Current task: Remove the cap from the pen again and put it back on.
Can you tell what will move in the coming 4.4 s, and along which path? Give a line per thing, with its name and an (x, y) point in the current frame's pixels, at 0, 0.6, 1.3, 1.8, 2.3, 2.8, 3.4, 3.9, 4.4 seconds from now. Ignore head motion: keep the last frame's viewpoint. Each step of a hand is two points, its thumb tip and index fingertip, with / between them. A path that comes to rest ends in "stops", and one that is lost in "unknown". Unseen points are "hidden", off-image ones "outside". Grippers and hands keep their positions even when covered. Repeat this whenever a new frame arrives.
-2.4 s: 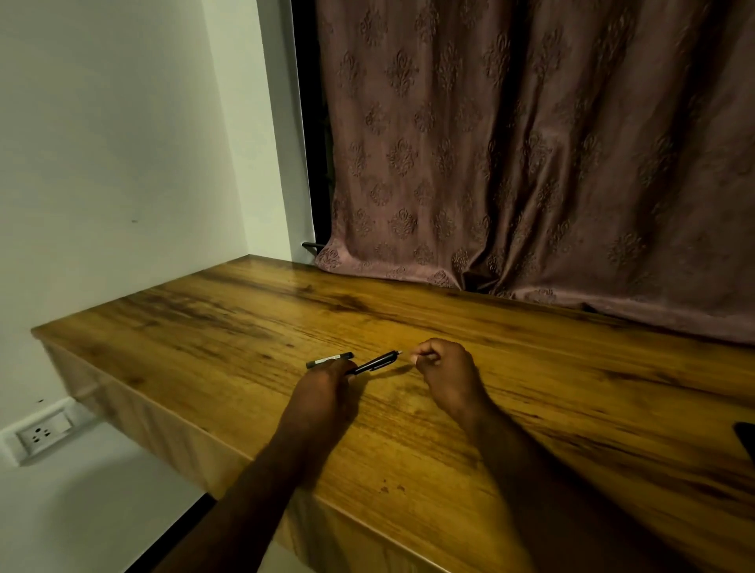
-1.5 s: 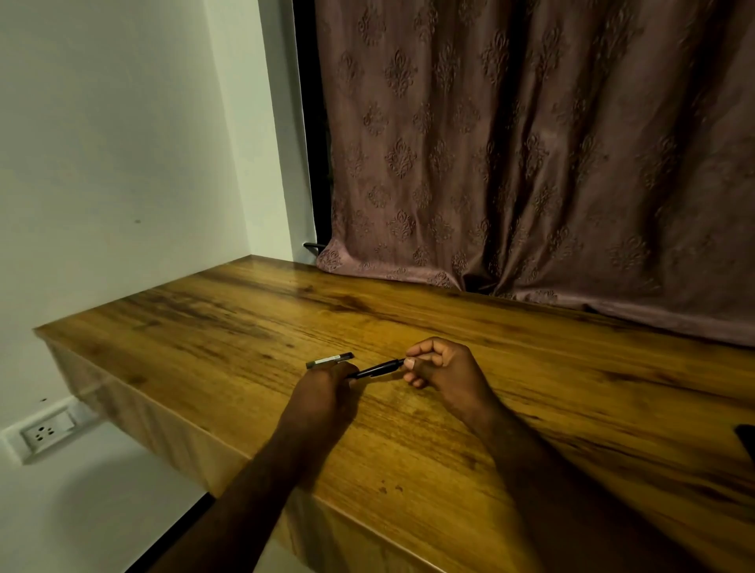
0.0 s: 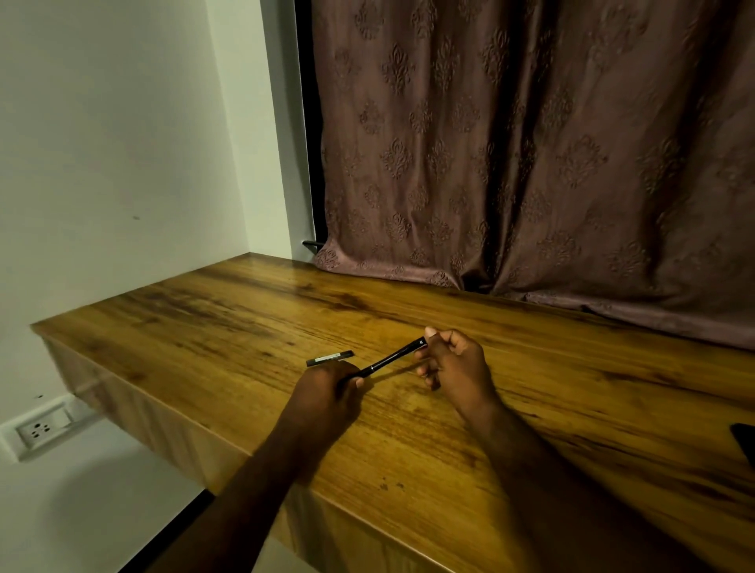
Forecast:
black pen: (390, 358) (395, 349) (432, 333) (424, 337) (421, 345) (426, 337) stops
left hand: (367, 373)/(366, 390) (380, 386)/(382, 397) (361, 376)/(373, 384) (363, 379)/(377, 384) (363, 380)/(377, 387) (363, 380)/(378, 387) (363, 380)/(377, 386) (363, 381)/(378, 388) (364, 382)/(380, 394)
right hand: (427, 331)/(422, 345) (390, 350)/(419, 302) (430, 325)/(462, 285) (427, 326)/(452, 283) (422, 331)/(445, 290) (429, 323)/(464, 283) (428, 319)/(453, 282) (433, 316)/(461, 280) (432, 322)/(454, 287)

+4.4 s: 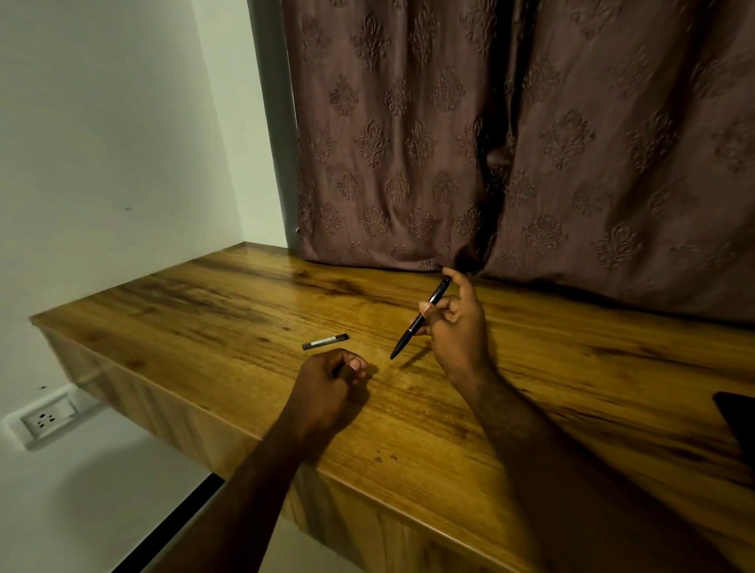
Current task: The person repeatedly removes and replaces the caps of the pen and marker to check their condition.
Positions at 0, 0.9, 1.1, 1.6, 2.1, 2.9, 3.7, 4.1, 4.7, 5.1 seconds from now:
black pen: (420, 318) (419, 311) (418, 315) (411, 317) (416, 312) (409, 318) (444, 317) (455, 325) stops
right hand: (424, 302)/(445, 268) (421, 299)/(454, 258) (422, 301)/(443, 263) (415, 302)/(436, 262) (418, 298)/(449, 256) (413, 303)/(432, 261) (468, 283)/(450, 288) (494, 277)/(475, 307) (491, 276)/(471, 307) (484, 274)/(467, 308)

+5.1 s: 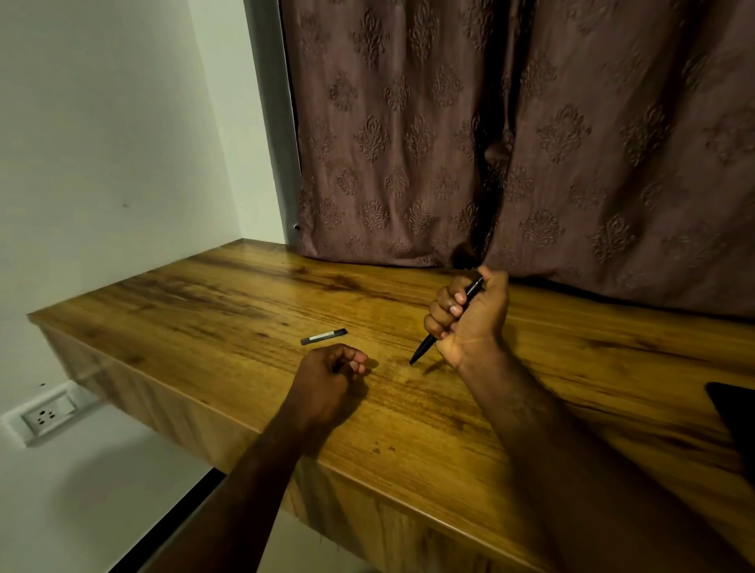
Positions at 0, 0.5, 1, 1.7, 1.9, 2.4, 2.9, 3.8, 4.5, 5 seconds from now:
right hand: (480, 267)/(463, 301) (491, 263)/(465, 301) (480, 264)/(463, 301) (483, 269)/(464, 298) (479, 273)/(462, 299) (484, 272)/(465, 299) (489, 272)/(468, 298) (473, 263)/(457, 294) (448, 270)/(437, 303) (446, 271)/(435, 303)

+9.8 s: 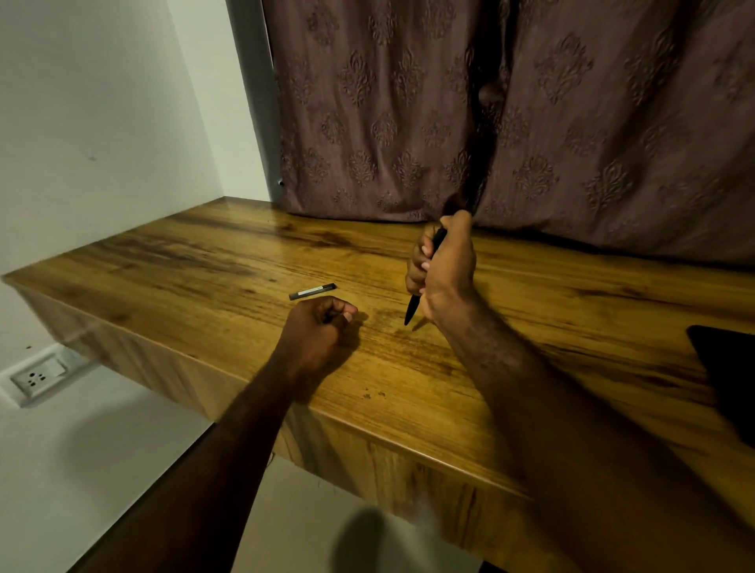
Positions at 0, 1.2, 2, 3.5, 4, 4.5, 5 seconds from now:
black pen: (425, 275) (422, 279) (406, 263) (399, 260) (394, 251) (388, 250) (386, 248)
right hand: (440, 220)/(429, 251) (433, 220)/(422, 252) (409, 231)/(396, 229) (394, 246)/(413, 198) (384, 240)/(398, 187) (378, 243)/(387, 185) (376, 238)/(386, 182)

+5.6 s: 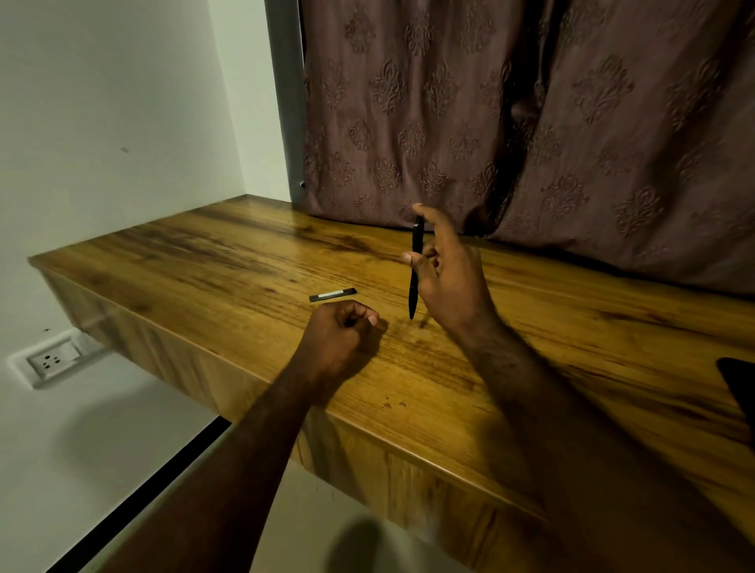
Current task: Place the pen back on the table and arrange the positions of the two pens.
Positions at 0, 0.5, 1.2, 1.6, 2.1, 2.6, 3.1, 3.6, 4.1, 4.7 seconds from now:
black pen: (415, 267) (417, 264) (432, 264) (430, 268) (424, 269) (424, 266) (426, 264) (423, 267) (410, 272) (360, 290)
small black pen cap: (349, 321) (349, 321) (351, 327) (351, 328) (349, 327) (356, 330) (363, 330) (365, 332) (356, 329) (294, 312)
left hand: (372, 317)/(382, 321) (371, 316)/(380, 322) (372, 319)/(374, 305) (372, 320)/(374, 306) (368, 318)/(370, 305) (368, 325)/(379, 313) (372, 334)/(388, 324) (376, 338)/(391, 323) (373, 335)/(385, 321) (313, 315)/(319, 316)
right hand: (407, 249)/(418, 198) (409, 247)/(425, 196) (441, 247)/(472, 228) (431, 252)/(459, 216) (420, 254)/(439, 207) (420, 252)/(449, 203) (428, 247)/(454, 210) (423, 251)/(450, 214) (407, 263)/(440, 221) (393, 284)/(399, 271)

